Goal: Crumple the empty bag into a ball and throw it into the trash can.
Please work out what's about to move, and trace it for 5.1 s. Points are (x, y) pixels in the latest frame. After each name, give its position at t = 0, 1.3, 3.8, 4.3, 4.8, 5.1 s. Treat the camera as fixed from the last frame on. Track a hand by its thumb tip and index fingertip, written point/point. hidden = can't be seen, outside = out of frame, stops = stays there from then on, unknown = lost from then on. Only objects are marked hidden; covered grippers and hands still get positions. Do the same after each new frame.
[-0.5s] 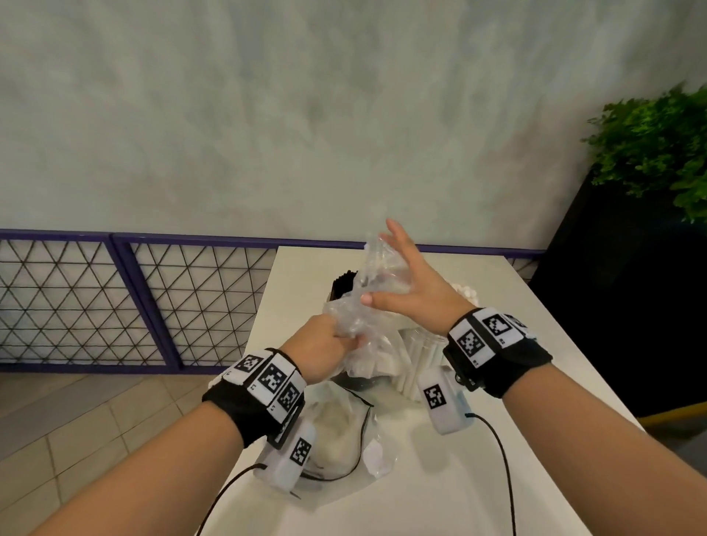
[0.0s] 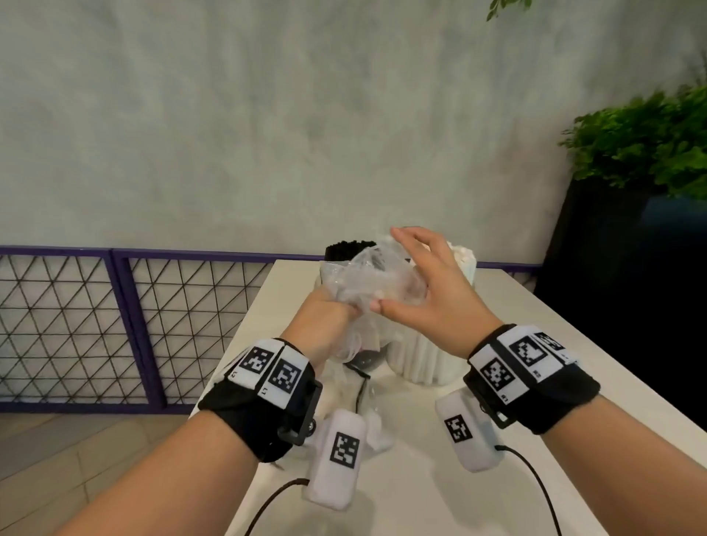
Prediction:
clear thin plastic bag: (370, 285) (450, 503) outside outside outside hidden
frosted Dazy bag with black zipper: (351, 400) (351, 400) (351, 400) (351, 400) (351, 400) (317, 432)
left hand: (370, 312)/(377, 296) (426, 358)/(452, 361) unknown
right hand: (371, 301)/(386, 230) (410, 422)/(420, 374) outside outside (395, 527)/(393, 511) (346, 501)/(349, 436)

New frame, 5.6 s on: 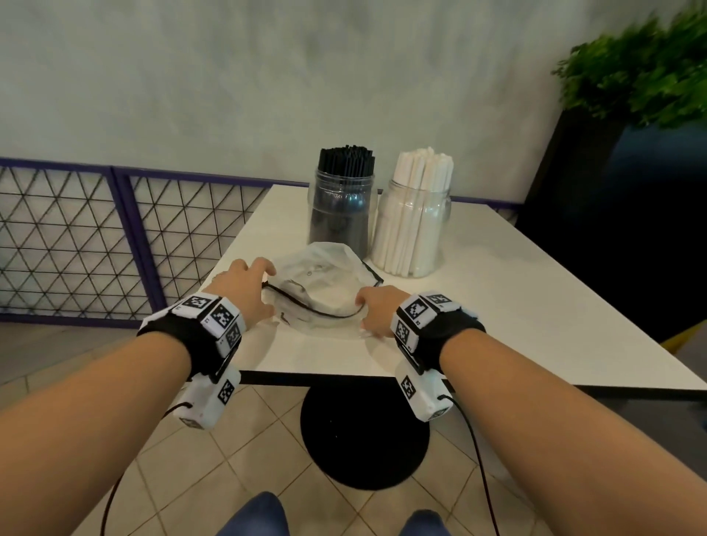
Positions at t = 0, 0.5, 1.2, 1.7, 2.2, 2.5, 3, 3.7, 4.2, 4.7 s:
frosted Dazy bag with black zipper: (320, 286) (338, 303) (346, 278) (340, 269) (338, 300) (346, 295) (349, 271) (347, 288) (350, 338) (335, 342)
left hand: (273, 309)/(269, 276) (294, 321)/(292, 303) (297, 253)/(299, 275) (286, 241)/(302, 256) (250, 312)/(249, 305) (246, 304)/(261, 311) (318, 231)/(301, 220) (257, 240)/(242, 214) (357, 329)/(333, 324) (338, 331)/(319, 307)
right hand: (366, 323)/(358, 304) (377, 321)/(378, 322) (370, 274)/(385, 237) (374, 306)/(378, 271) (392, 307)/(418, 320) (393, 264)/(440, 258) (389, 295)/(403, 274) (436, 290)/(443, 259) (392, 334)/(371, 335) (347, 375)/(353, 331)

